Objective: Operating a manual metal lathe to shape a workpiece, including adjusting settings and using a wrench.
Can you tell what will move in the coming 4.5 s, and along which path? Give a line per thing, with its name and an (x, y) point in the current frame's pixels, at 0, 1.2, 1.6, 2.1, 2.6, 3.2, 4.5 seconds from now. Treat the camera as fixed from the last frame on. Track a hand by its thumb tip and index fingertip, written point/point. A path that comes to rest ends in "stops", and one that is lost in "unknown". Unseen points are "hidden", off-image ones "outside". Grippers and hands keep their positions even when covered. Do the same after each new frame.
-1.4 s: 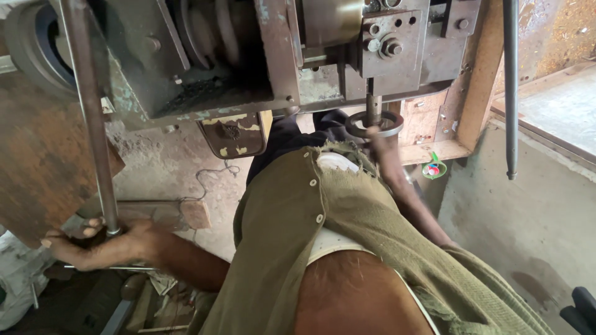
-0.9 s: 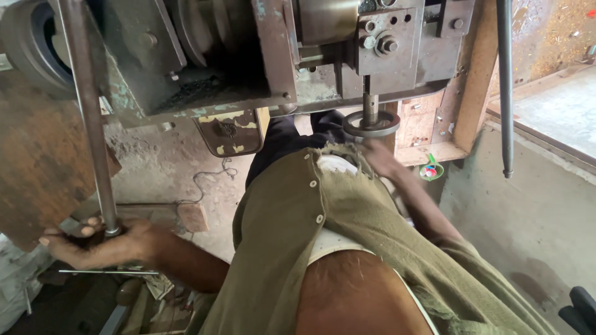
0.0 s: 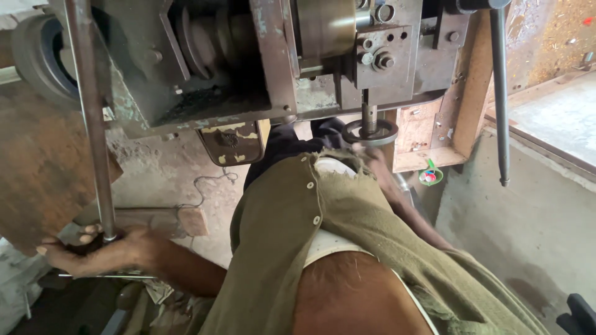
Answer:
long steel lathe lever: (93, 121) (94, 119) (96, 121) (94, 114) (100, 110) (95, 111) (100, 119)
left hand: (119, 230)/(52, 248) (106, 226)/(55, 247) (125, 232)/(57, 247) (115, 228)/(56, 248) (118, 237)/(54, 243) (135, 233)/(56, 244) (104, 228)/(63, 248)
right hand: (363, 147)/(362, 141) (386, 129)/(368, 140) (386, 143)/(379, 144) (359, 136)/(355, 129) (359, 145)/(357, 129) (423, 117)/(389, 131) (354, 137)/(349, 131)

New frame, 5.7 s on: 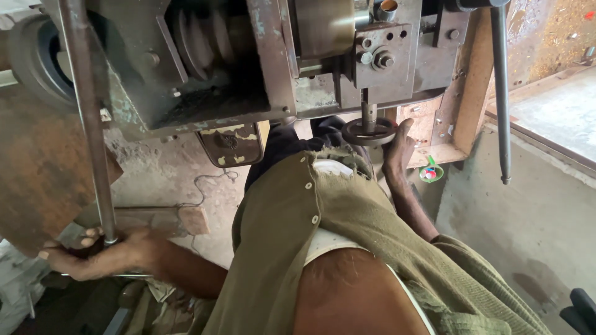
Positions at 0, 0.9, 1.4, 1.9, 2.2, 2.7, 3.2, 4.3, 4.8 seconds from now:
long steel lathe lever: (91, 122) (91, 117) (93, 119) (85, 122) (108, 124) (113, 125) (114, 125) (88, 119) (88, 119)
left hand: (134, 237)/(55, 255) (99, 227)/(56, 248) (111, 219)/(61, 248) (91, 230)/(50, 252) (122, 228)/(87, 250) (125, 231)/(96, 243) (125, 227)/(97, 238) (92, 231)/(53, 259) (82, 245)/(49, 259)
right hand: (413, 122)/(384, 121) (354, 136)/(356, 126) (347, 142)/(345, 144) (359, 148)/(352, 137) (341, 142)/(342, 131) (345, 134)/(342, 129) (342, 137)/(342, 132) (343, 147)/(342, 134) (351, 147)/(349, 139)

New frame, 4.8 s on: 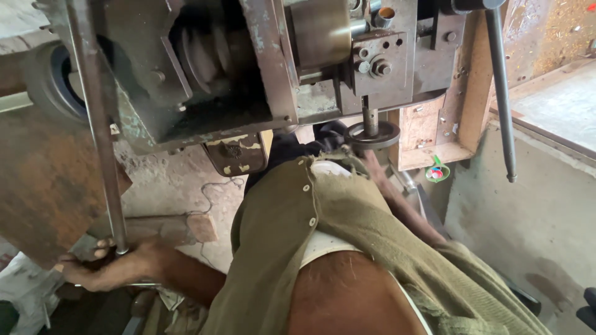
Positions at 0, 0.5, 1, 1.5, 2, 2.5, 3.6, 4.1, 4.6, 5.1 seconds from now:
long steel lathe lever: (99, 128) (101, 132) (100, 131) (99, 132) (100, 132) (119, 133) (109, 137) (107, 136) (104, 137) (111, 141)
left hand: (94, 250)/(64, 264) (78, 268)/(60, 257) (110, 220)/(68, 261) (109, 223)/(66, 261) (106, 235)/(67, 260) (131, 234)/(97, 263) (109, 235)/(70, 265) (124, 232)/(73, 264) (123, 235)/(71, 263) (125, 233)/(84, 262)
right hand: (354, 149)/(353, 141) (414, 131)/(387, 149) (421, 126)/(395, 147) (422, 121)/(386, 123) (350, 140)/(354, 136) (369, 139)/(366, 134) (418, 127)/(389, 135) (421, 122)/(388, 127) (348, 143)/(347, 136) (354, 149)/(357, 136)

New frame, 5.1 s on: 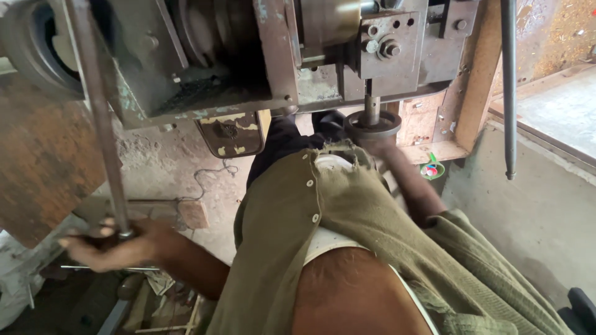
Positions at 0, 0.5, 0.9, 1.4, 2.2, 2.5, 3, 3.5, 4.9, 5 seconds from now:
long steel lathe lever: (101, 118) (97, 115) (93, 117) (88, 116) (92, 115) (92, 115) (102, 116) (119, 116) (95, 114) (96, 114)
left hand: (115, 215)/(70, 244) (136, 227)/(57, 247) (114, 222)/(52, 250) (95, 227)/(51, 249) (132, 230)/(57, 245) (132, 227)/(61, 249) (101, 218)/(64, 243) (129, 220)/(92, 242) (117, 227)/(61, 251) (114, 224)/(60, 249)
right hand: (354, 139)/(358, 126) (384, 140)/(377, 134) (398, 128)/(378, 131) (419, 119)/(387, 122) (352, 133)/(349, 126) (377, 147)/(370, 143) (352, 137)/(354, 124) (357, 129)/(358, 126) (423, 119)/(391, 137) (423, 119)/(391, 137)

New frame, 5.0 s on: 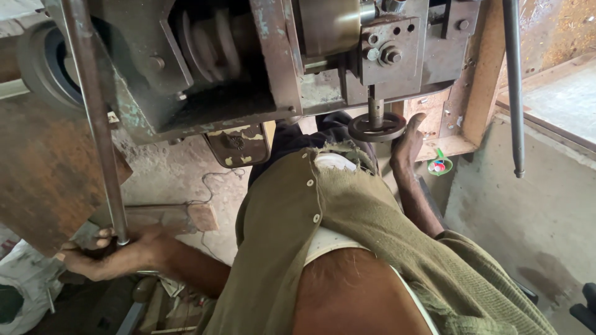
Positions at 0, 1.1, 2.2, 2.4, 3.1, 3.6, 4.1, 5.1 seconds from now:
left hand: (119, 229)/(68, 254) (111, 226)/(72, 252) (98, 233)/(64, 254) (109, 220)/(65, 254) (108, 230)/(69, 255) (124, 228)/(71, 250) (99, 232)/(69, 252) (113, 229)/(64, 259)
right hand: (424, 117)/(392, 135) (368, 144)/(359, 144) (412, 123)/(387, 121) (421, 120)/(389, 126) (420, 115)/(387, 120) (386, 143)/(378, 139) (355, 137)/(352, 129) (422, 119)/(391, 121)

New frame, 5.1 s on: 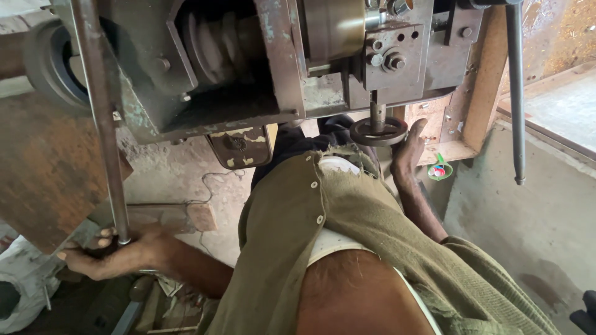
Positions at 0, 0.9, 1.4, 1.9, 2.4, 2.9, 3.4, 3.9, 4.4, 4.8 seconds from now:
left hand: (121, 227)/(72, 256) (133, 226)/(70, 253) (116, 223)/(78, 246) (132, 229)/(73, 249) (130, 232)/(75, 250) (95, 252)/(68, 247) (154, 233)/(77, 249) (102, 249)/(62, 253) (128, 240)/(68, 253) (121, 234)/(73, 249)
right hand: (427, 123)/(396, 125) (356, 138)/(351, 132) (365, 139)/(358, 136) (376, 144)/(372, 133) (415, 127)/(389, 126) (430, 119)/(394, 123) (373, 137)/(371, 128) (370, 142)/(364, 136) (371, 134)/(364, 128) (363, 140)/(362, 132)

